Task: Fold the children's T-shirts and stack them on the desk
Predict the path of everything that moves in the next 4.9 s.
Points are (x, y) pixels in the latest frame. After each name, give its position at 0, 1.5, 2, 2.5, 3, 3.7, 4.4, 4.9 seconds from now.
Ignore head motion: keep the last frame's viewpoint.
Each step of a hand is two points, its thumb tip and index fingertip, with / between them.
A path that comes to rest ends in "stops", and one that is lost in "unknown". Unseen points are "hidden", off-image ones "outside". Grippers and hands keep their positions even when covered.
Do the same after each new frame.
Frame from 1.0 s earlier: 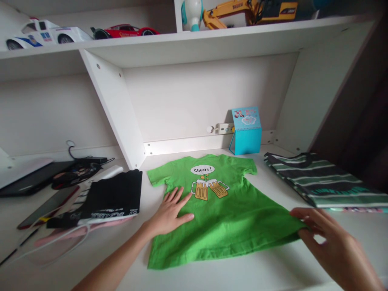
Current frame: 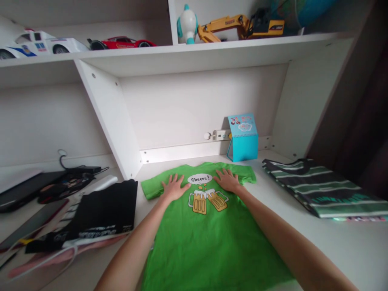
green T-shirt with beer mug print: (207, 218) hidden (210, 215) (210, 215) (213, 212) (229, 208) (217, 215) (220, 216)
right hand: (214, 176)/(217, 170) (209, 254)/(198, 221) (253, 245)/(247, 223) unknown

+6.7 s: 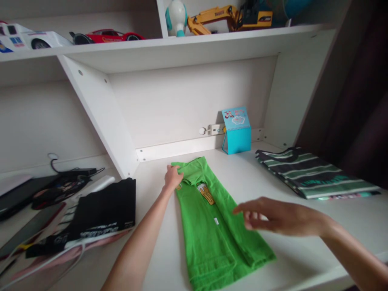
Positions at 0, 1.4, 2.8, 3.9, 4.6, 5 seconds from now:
green T-shirt with beer mug print: (215, 214) (213, 210) (226, 217) (206, 180) (231, 197) (233, 208)
right hand: (244, 225)/(233, 215) (229, 220)/(220, 198) (278, 239)/(258, 230) (214, 155)/(214, 153) (240, 195)/(231, 193) (253, 199)/(246, 195)

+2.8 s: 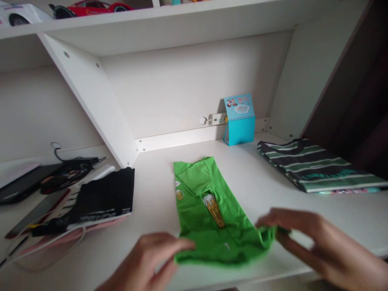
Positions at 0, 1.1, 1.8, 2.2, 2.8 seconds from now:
green T-shirt with beer mug print: (213, 210) (201, 171) (223, 190) (225, 200) (232, 200)
right hand: (268, 233)/(248, 223) (211, 146)/(212, 144) (235, 187)/(226, 184) (248, 192)/(242, 187) (249, 185)/(241, 180)

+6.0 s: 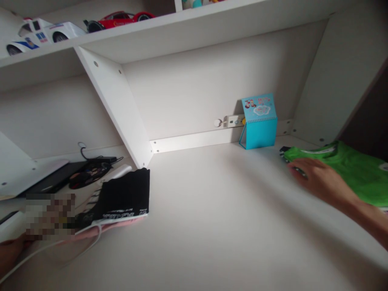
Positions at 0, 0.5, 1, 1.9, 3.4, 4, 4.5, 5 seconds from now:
black T-shirt with white lettering: (123, 195) (122, 195) (121, 198) (233, 181) hidden (258, 133) (236, 187) (237, 217)
right hand: (289, 171)/(284, 170) (146, 187)/(151, 185) (140, 176)/(141, 177) (269, 196)/(260, 189) unknown

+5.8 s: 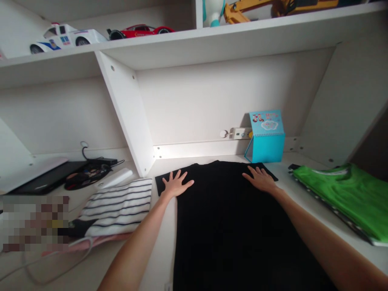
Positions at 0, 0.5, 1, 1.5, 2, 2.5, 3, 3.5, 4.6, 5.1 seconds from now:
black T-shirt with white lettering: (227, 225) (227, 228) (231, 232) (235, 231) (238, 233) (256, 230) (261, 228) (254, 230) (239, 227) (244, 230)
left hand: (192, 181)/(187, 173) (181, 175)/(179, 171) (172, 176)/(169, 175) (167, 182)/(165, 178) (163, 175)/(161, 175) (176, 160)/(174, 159) (206, 157)/(203, 157) (208, 184)/(206, 177) (209, 177)/(205, 170) (205, 177)/(202, 171)
right hand: (245, 174)/(249, 167) (234, 179)/(242, 169) (220, 231)/(219, 204) outside outside (243, 289)/(229, 286) outside outside/(234, 259) (271, 277)/(247, 251) (266, 175)/(273, 177)

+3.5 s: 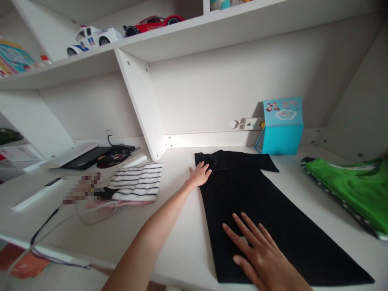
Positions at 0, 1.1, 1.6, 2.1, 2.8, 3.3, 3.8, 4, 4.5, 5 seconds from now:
black T-shirt with white lettering: (249, 210) (238, 210) (243, 213) (230, 210) (230, 210) (239, 213) (236, 212) (230, 213) (231, 215) (231, 216)
left hand: (211, 170)/(210, 164) (214, 164)/(211, 158) (210, 164)/(208, 158) (208, 164)/(208, 158) (208, 164)/(205, 158) (209, 164)/(206, 158) (201, 158)/(200, 150) (199, 156)/(198, 151) (205, 160)/(207, 157) (207, 163)/(205, 156)
right hand: (235, 255)/(224, 227) (252, 241)/(235, 222) (272, 165)/(281, 168) (215, 159)/(219, 159) (209, 158)/(209, 153) unknown

